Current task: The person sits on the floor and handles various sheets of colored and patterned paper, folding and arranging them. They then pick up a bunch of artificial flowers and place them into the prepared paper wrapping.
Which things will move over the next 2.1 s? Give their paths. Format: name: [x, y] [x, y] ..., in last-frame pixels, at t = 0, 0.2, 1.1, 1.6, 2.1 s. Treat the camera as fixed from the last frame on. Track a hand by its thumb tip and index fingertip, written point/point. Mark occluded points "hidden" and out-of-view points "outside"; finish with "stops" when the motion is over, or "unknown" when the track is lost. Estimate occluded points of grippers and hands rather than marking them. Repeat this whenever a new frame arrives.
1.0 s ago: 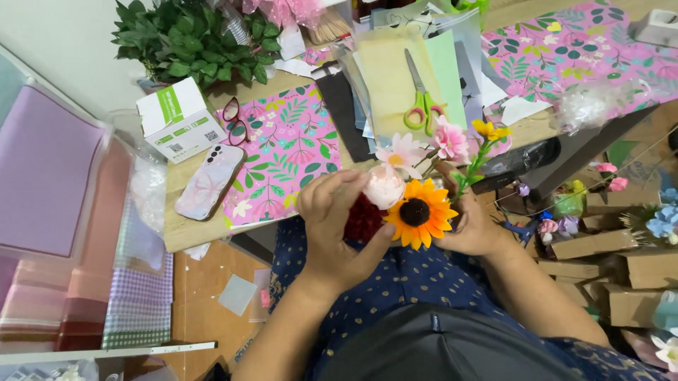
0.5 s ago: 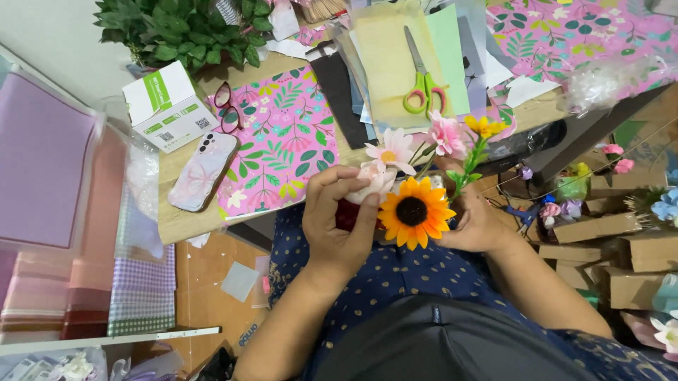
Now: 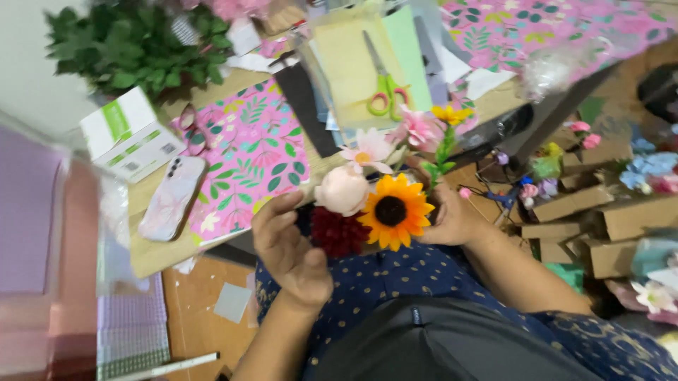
artificial flower arrangement with sunflower in brown cardboard box: [387, 201] [388, 185] [536, 118] [610, 234] outside
left hand: [319, 252]/[298, 216] [363, 248]/[335, 200] [493, 236]/[472, 159] [523, 240]/[569, 223] [537, 263]/[581, 228]
right hand: [413, 232]/[416, 155] [414, 224]/[423, 143] [530, 195]/[547, 170] [575, 253]/[578, 263] [632, 258]/[650, 283]

